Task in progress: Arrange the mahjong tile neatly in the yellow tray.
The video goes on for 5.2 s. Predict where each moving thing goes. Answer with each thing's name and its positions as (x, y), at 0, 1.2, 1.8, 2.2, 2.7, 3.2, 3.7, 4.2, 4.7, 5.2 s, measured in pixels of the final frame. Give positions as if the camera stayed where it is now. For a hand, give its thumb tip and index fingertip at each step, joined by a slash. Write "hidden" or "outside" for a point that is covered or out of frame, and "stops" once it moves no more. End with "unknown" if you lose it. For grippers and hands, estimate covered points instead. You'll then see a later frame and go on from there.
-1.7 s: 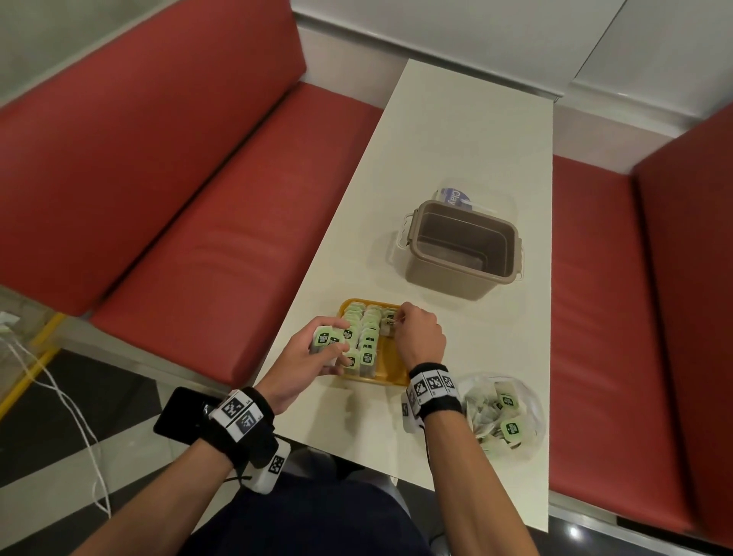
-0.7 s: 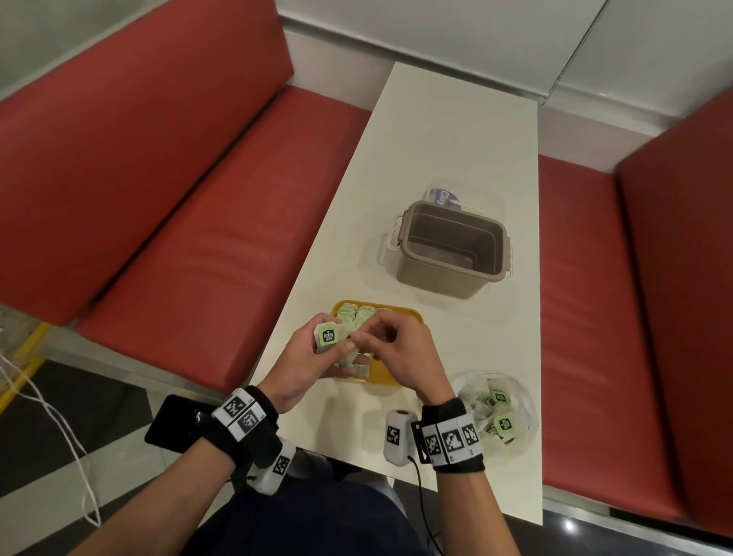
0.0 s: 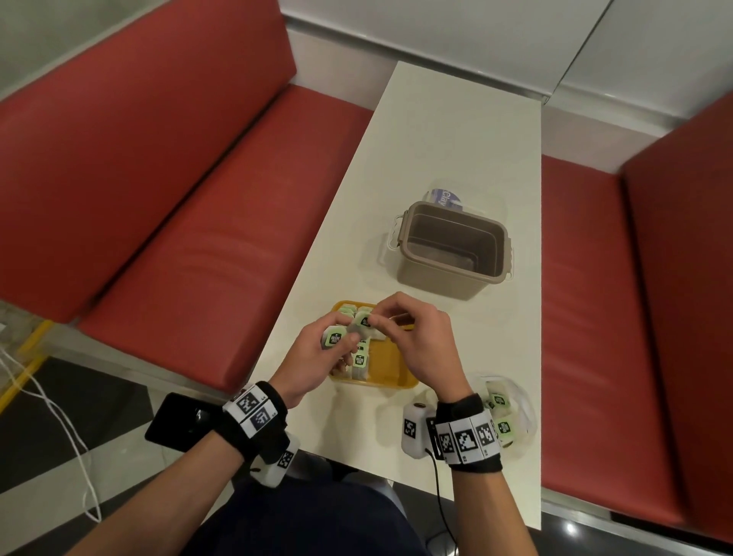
bunch of green mahjong tile packets: (333, 337) (312, 354) (312, 354) (301, 347) (320, 340) (314, 340) (306, 354) (311, 358) (309, 358) (301, 346)
green mahjong tile packet: (363, 322) (363, 364) (358, 360) (357, 362) (357, 362) (357, 362) hidden hidden hidden hidden
green mahjong tile packet: hidden hidden hidden hidden (347, 322) (369, 322) (363, 367) stops
left hand: (359, 333)/(359, 328) (328, 354)/(319, 357) (329, 357)/(319, 357) (316, 358)/(308, 345) (344, 339)/(346, 328) (333, 335)/(336, 331) (324, 351)/(320, 352) (333, 355)/(325, 356) (335, 356)/(325, 358) (305, 349)/(319, 339)
right hand: (373, 319)/(377, 319) (358, 376)/(373, 355) (353, 376)/(365, 349) (361, 349)/(381, 332) (351, 318)/(353, 319) (372, 329)/(377, 327) (366, 371)/(369, 357) (361, 372)/(377, 355) (358, 375)/(377, 351) (371, 344)/(380, 334)

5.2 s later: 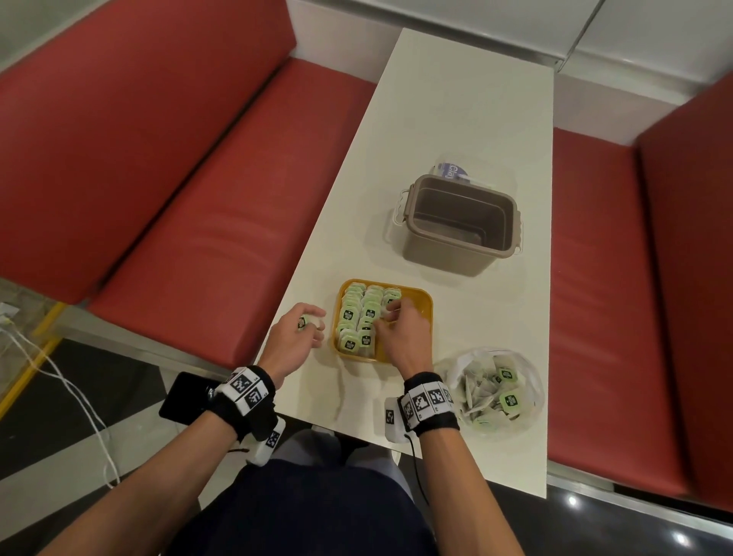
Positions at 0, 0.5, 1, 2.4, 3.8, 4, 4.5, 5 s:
bunch of green mahjong tile packets: (307, 322) (333, 301) (349, 302) (348, 337) hidden hidden hidden hidden
clear plastic bag of tiles: (494, 390) (494, 390) (494, 390) (494, 390) (494, 390) (494, 390) (487, 387) (479, 386)
left hand: (312, 325)/(325, 314) (342, 301)/(337, 280) (355, 306)/(353, 280) (358, 352)/(330, 308) (366, 320)/(358, 292) (426, 343)/(430, 331) (453, 411)/(455, 390) (453, 417)/(455, 391)
right hand: (377, 320)/(386, 310) (365, 295)/(367, 293) (359, 305)/(366, 304) (370, 348)/(380, 332) (418, 313)/(432, 307) (491, 346)/(493, 343) (460, 414)/(457, 385) (482, 400)/(472, 386)

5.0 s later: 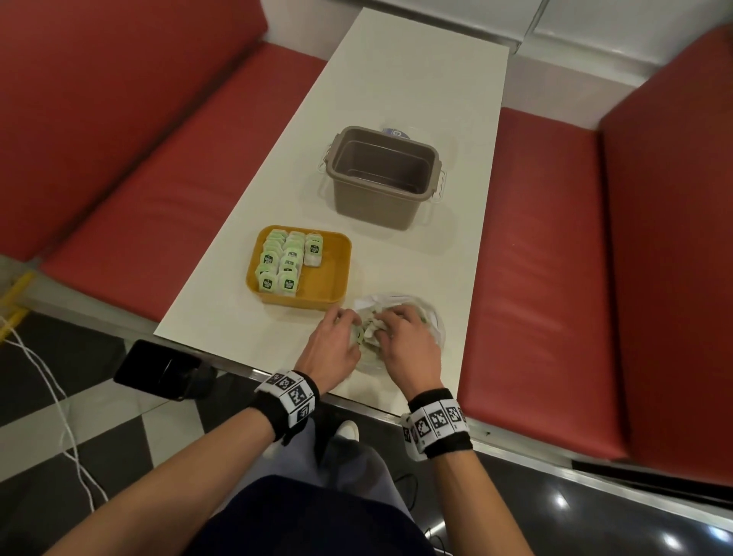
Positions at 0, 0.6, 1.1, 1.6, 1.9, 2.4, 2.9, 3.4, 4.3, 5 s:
bunch of green mahjong tile packets: (371, 328) (403, 316) (371, 290) (322, 280) (295, 268) (245, 242) (231, 220) (248, 215) (223, 246) (237, 240)
green mahjong tile packet: hidden hidden (379, 298) (335, 284) (309, 252) (249, 211) (200, 169) (230, 174) (293, 237) (293, 237)
clear plastic bag of tiles: (396, 328) (388, 338) (381, 323) stops
left hand: (355, 346)/(359, 323) (362, 332)/(367, 315) (362, 255)/(383, 258) (331, 265)/(339, 262) (303, 256)/(316, 253) (260, 230)/(272, 243) (257, 217)/(253, 221) (276, 213)/(278, 209) (248, 243)/(248, 247) (244, 257)/(254, 235)
right hand: (383, 329)/(378, 319) (405, 319)/(403, 308) (383, 292)/(383, 279) (356, 268)/(348, 288) (330, 265)/(338, 264) (289, 232)/(289, 218) (253, 188)/(246, 185) (277, 198)/(282, 195) (319, 255)/(320, 247) (311, 256)/(323, 245)

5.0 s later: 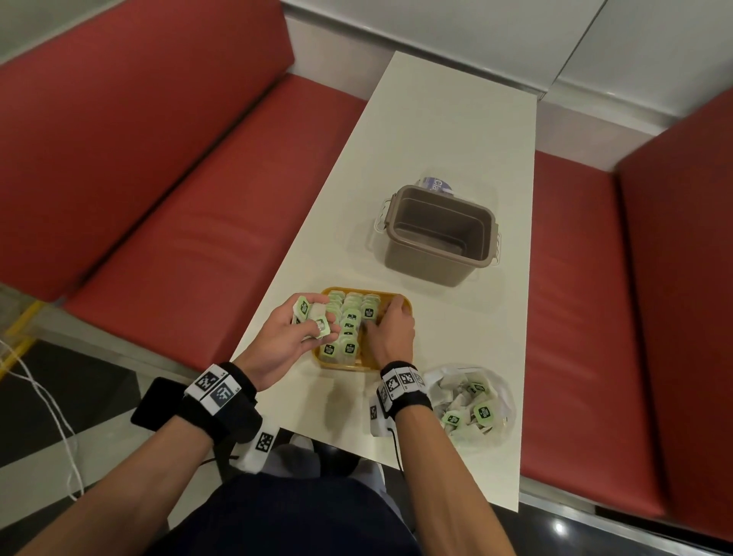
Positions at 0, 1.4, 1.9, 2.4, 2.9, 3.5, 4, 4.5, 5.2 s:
bunch of green mahjong tile packets: (310, 315) (328, 304) (334, 311) (327, 307) (308, 317) (313, 322) (321, 319) (308, 316) (298, 331)
green mahjong tile packet: hidden (365, 296) (363, 298) (371, 281) (372, 315) hidden hidden hidden hidden
green mahjong tile packet: hidden hidden hidden hidden hidden (339, 310) (354, 306) (374, 306) (370, 324)
left hand: (318, 334)/(327, 308) (353, 302)/(357, 296) (363, 310)/(361, 302) (356, 302)/(352, 298) (308, 323)/(309, 302) (341, 323)/(337, 320) (355, 319)/(356, 317) (327, 316)/(326, 311) (315, 337)/(314, 324)
right hand: (370, 320)/(384, 310) (370, 288)/(358, 275) (362, 289)/(364, 286) (376, 288)/(381, 279) (381, 322)/(387, 312) (349, 292)/(353, 293) (361, 298)/(363, 299) (383, 300)/(384, 301) (368, 337)/(386, 318)

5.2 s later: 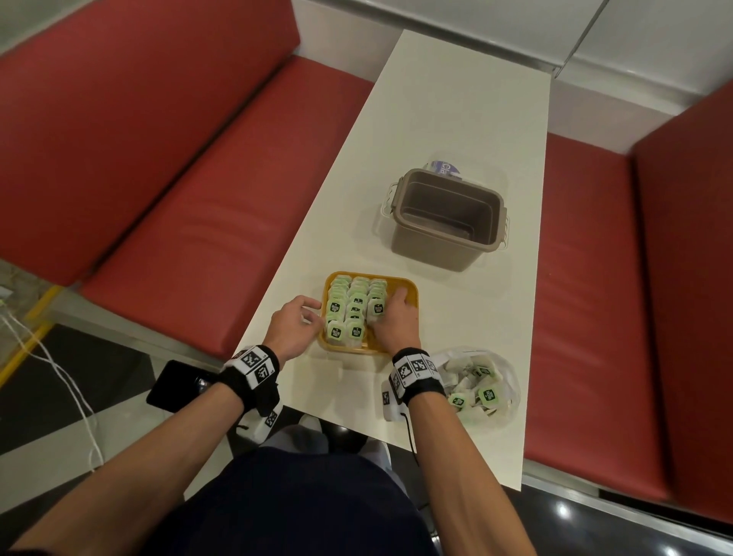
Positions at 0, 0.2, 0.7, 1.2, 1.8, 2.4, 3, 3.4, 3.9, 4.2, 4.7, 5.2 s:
bunch of green mahjong tile packets: (306, 314) (305, 314) (324, 297) (358, 277) (376, 271) (374, 311) (376, 305) stops
left hand: (322, 321)/(321, 308) (321, 323)/(321, 308) (334, 300)/(329, 268) (354, 289)/(352, 290) (362, 289)/(360, 282) (323, 306)/(315, 291) (322, 313)/(325, 296) (322, 312)/(325, 295) (376, 315)/(384, 307) (446, 396)/(449, 386) (425, 390)/(438, 355) (425, 390)/(437, 354)
right hand: (374, 321)/(393, 302) (380, 319)/(391, 302) (332, 296)/(332, 284) (368, 266)/(369, 272) (382, 275)/(395, 263) (387, 315)/(389, 303) (378, 317)/(384, 316) (372, 314)/(373, 311) (452, 312)/(454, 303) (475, 386)/(468, 378) (453, 407)/(460, 384) (441, 390)/(443, 380)

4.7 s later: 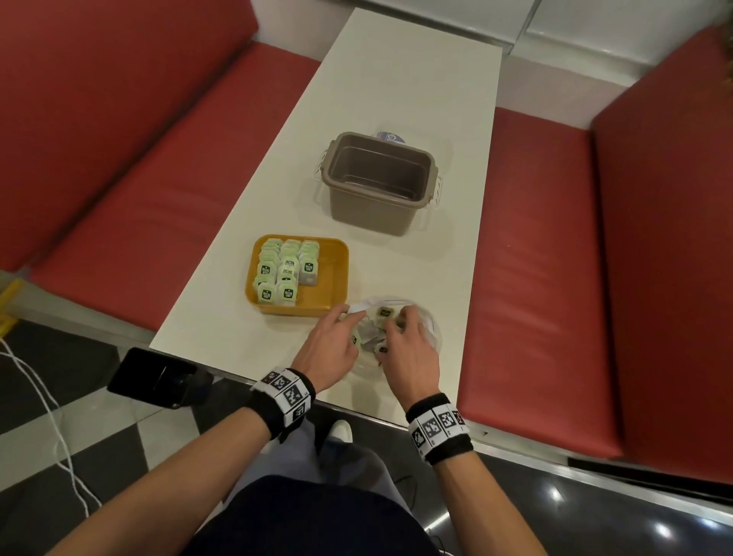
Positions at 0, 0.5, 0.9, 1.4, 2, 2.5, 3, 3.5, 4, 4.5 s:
bunch of green mahjong tile packets: hidden hidden (379, 330) (400, 300) (317, 292) (258, 259) (236, 239) (228, 236) (236, 239) (210, 270)
green mahjong tile packet: hidden hidden hidden hidden hidden (289, 255) (275, 224) (266, 224) (278, 222) (289, 278)
clear plastic bag of tiles: (392, 332) (389, 329) (380, 332) (381, 332) (356, 318) stops
left hand: (348, 342)/(363, 308) (348, 342)/(362, 307) (350, 340)/(361, 306) (361, 325)/(360, 288) (316, 266)/(333, 266) (266, 245)/(275, 242) (268, 233)/(270, 236) (260, 233)/(262, 234) (268, 233)/(267, 236) (236, 265)/(232, 271)
right hand: (382, 361)/(388, 337) (371, 345)/(374, 336) (379, 323)/(381, 320) (395, 306)/(396, 299) (323, 279)/(346, 273) (280, 236)/(289, 249) (263, 197)/(275, 202) (272, 216)/(281, 217) (273, 218)/(278, 207) (293, 286)/(295, 270)

